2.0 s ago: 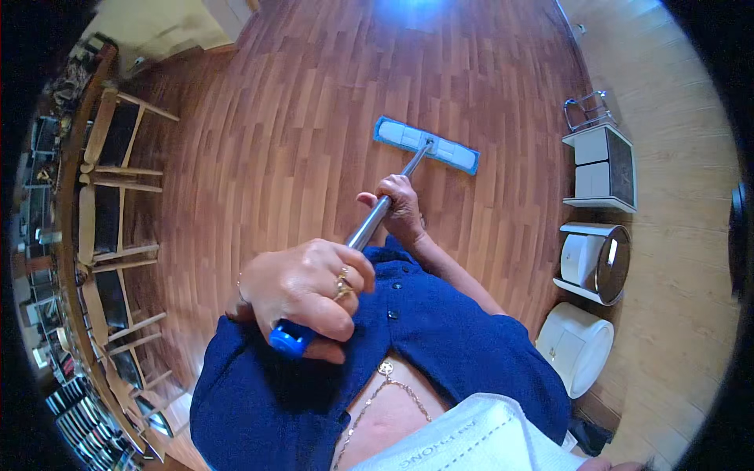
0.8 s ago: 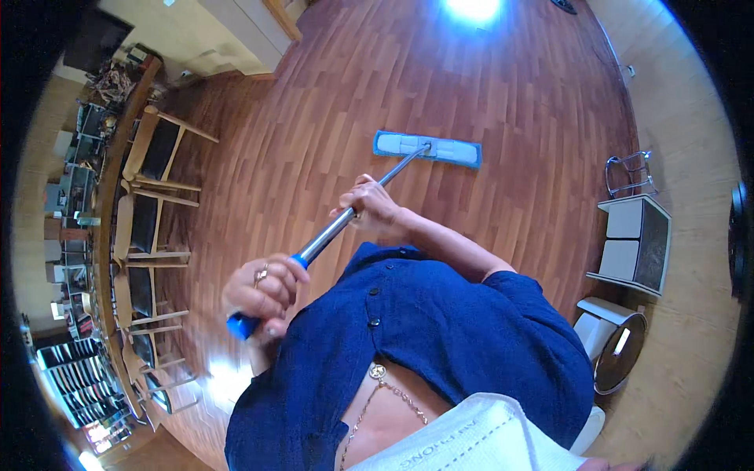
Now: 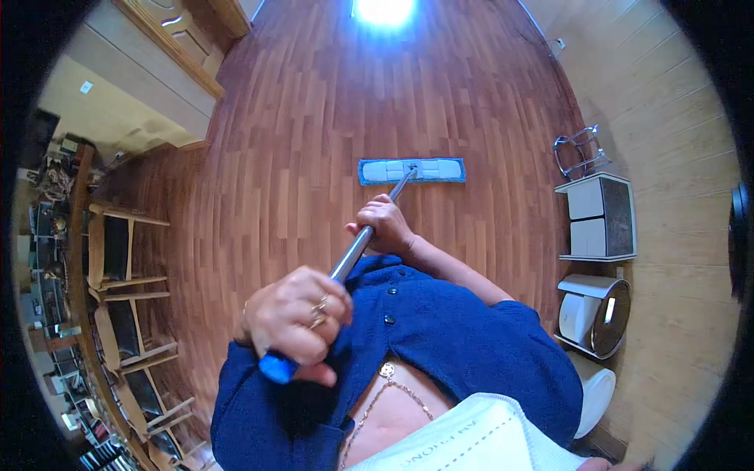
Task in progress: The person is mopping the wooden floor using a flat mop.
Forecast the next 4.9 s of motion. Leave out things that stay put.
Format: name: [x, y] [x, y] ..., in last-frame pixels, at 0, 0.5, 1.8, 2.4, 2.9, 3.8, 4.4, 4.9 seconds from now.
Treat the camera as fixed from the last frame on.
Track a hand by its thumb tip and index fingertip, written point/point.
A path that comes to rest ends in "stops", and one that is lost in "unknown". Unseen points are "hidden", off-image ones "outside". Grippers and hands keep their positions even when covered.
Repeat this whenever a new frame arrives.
blue flat mop with metal handle: [396, 192] [410, 175] [338, 230] [435, 4] outside outside outside outside
left hand: [336, 383]/[302, 350] [423, 296]/[396, 285] [335, 383]/[301, 356] [443, 7]/[431, 3] outside outside outside outside
right hand: [349, 231]/[367, 230] [398, 197]/[404, 194] [338, 235]/[348, 233] [407, 48]/[413, 48] [361, 14]/[365, 12] outside outside outside

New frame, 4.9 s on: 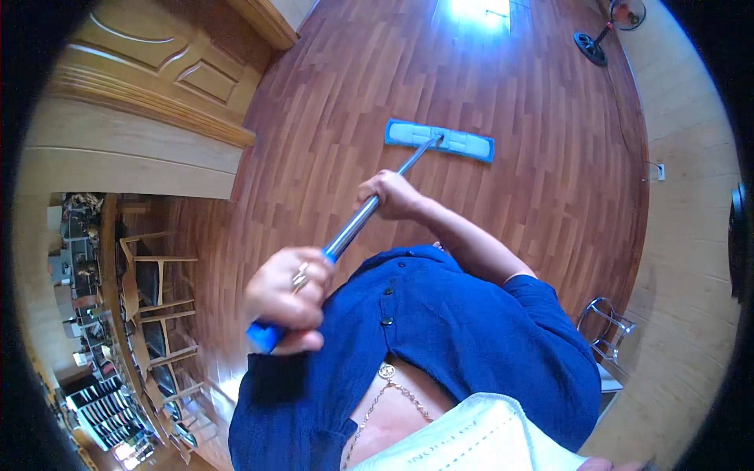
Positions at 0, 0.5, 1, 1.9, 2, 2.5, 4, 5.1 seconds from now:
blue flat mop with metal handle: [401, 172] [442, 152] [510, 138] [382, 19] [385, 20] [414, 11] outside outside
left hand: [327, 352]/[310, 325] [393, 306]/[385, 290] [450, 251]/[441, 245] [256, 18]/[264, 32] [320, 22]/[310, 25] [354, 23]/[344, 20] outside outside
right hand: [368, 207]/[367, 206] [394, 183]/[408, 183] [453, 162]/[465, 166] [347, 92]/[361, 86] [369, 79]/[367, 75] [388, 51]/[399, 55] [346, 55]/[344, 54] outside/[469, 0]

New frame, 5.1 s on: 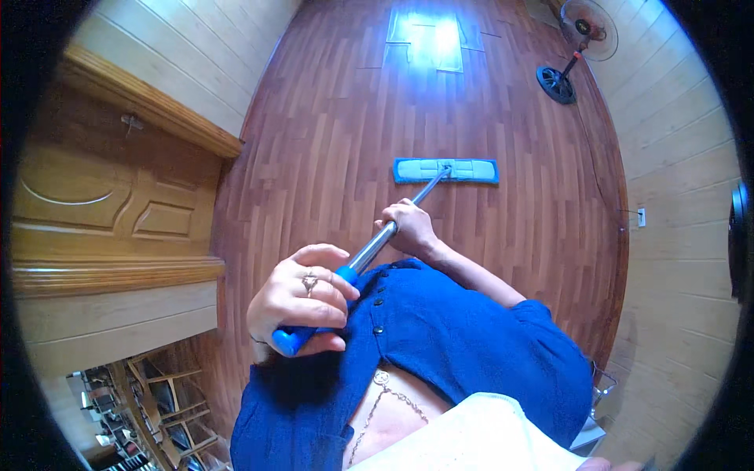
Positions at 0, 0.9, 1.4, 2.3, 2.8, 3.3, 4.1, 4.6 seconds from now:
blue flat mop with metal handle: [417, 199] [404, 93] [340, 64] [393, 25] outside outside outside outside
left hand: [353, 341]/[337, 324] [353, 139]/[340, 139] [265, 78]/[260, 93] [337, 22]/[325, 22] outside outside outside outside
right hand: [380, 223]/[387, 224] [370, 136]/[380, 135] [320, 117]/[321, 116] [375, 66]/[383, 68] [401, 27]/[408, 27] [388, 10]/[389, 9] outside outside

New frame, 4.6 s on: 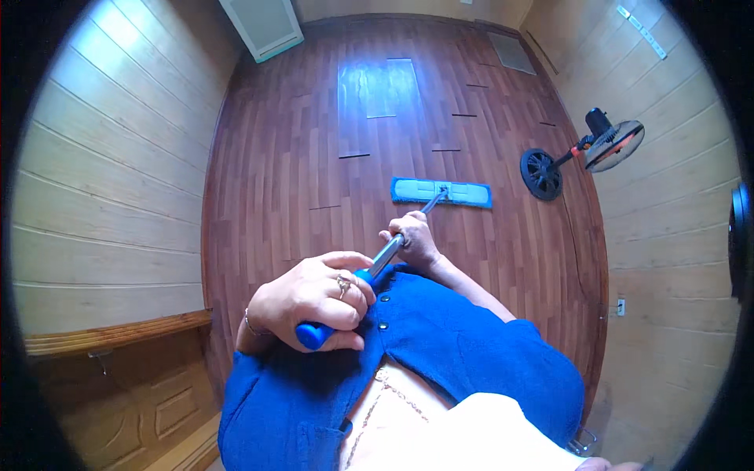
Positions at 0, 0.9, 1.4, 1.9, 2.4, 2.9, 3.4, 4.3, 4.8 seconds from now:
blue flat mop with metal handle: [425, 211] [454, 98] [452, 71] [434, 40] [420, 9] outside outside [405, 5] [401, 33]
left hand: [364, 344]/[344, 332] [468, 134]/[461, 133] [498, 93]/[479, 92] [456, 51]/[449, 46] [430, 8]/[419, 6] outside outside [421, 15]/[416, 16] [394, 50]/[394, 52]
right hand: [380, 236]/[395, 239] [413, 138]/[421, 137] [410, 119]/[413, 119] [408, 73]/[415, 73] [398, 43]/[408, 42] [391, 29]/[398, 29] [404, 15]/[400, 12] outside outside

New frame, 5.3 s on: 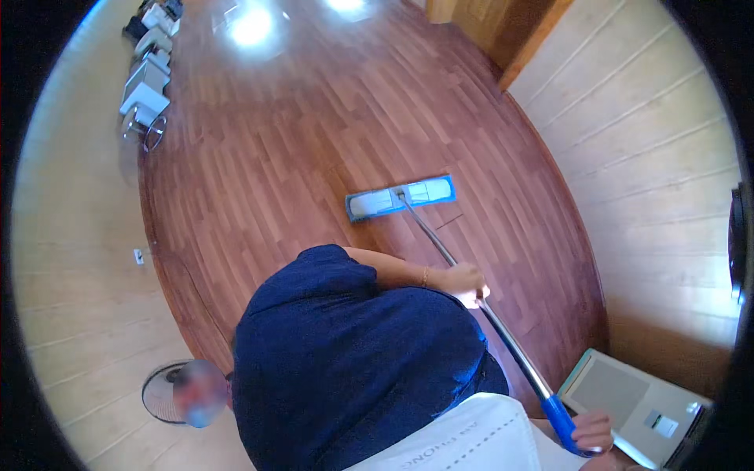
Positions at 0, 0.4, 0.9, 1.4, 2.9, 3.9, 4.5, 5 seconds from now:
blue flat mop with metal handle: [448, 257] [423, 215] [395, 195] [382, 199] [203, 161] [174, 105] [160, 116] [130, 120]
left hand: [477, 302]/[474, 297] [460, 251]/[456, 245] [435, 209]/[431, 209] [405, 205]/[403, 204] [209, 229]/[185, 195] [134, 100]/[139, 111] [131, 125]/[134, 133] [101, 140]/[98, 141]
right hand: [592, 463]/[581, 450] [574, 407]/[578, 391] [577, 295]/[579, 259] [557, 245]/[545, 238] [207, 212]/[204, 200] [195, 158]/[191, 152] [183, 153]/[180, 153] [154, 151]/[156, 142]

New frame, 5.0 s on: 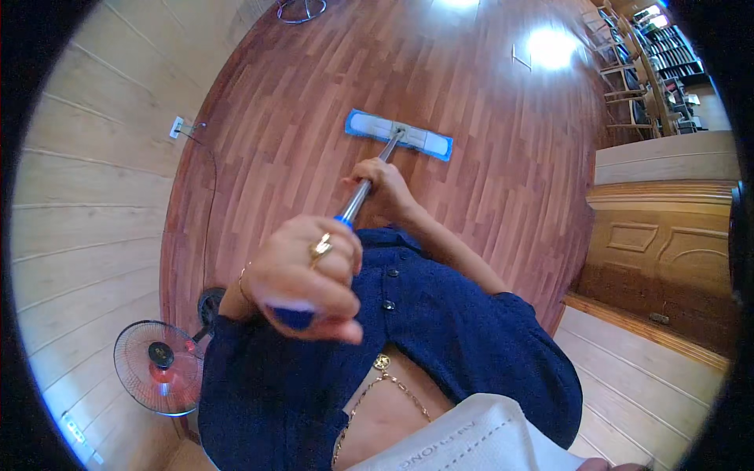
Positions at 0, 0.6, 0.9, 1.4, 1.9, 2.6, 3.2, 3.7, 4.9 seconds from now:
blue flat mop with metal handle: [384, 155] [392, 120] [398, 80] [444, 58] [458, 37] outside outside outside outside
left hand: [364, 338]/[348, 313] [388, 254]/[372, 245] [411, 163]/[394, 154] [465, 108]/[458, 98] [480, 59]/[482, 52] outside outside outside outside
right hand: [346, 187]/[361, 184] [349, 168]/[362, 162] [356, 129]/[363, 126] [393, 96]/[397, 96] [410, 70]/[411, 68] [428, 24]/[437, 28] [414, 20]/[414, 17] [415, 4]/[415, 1] outside

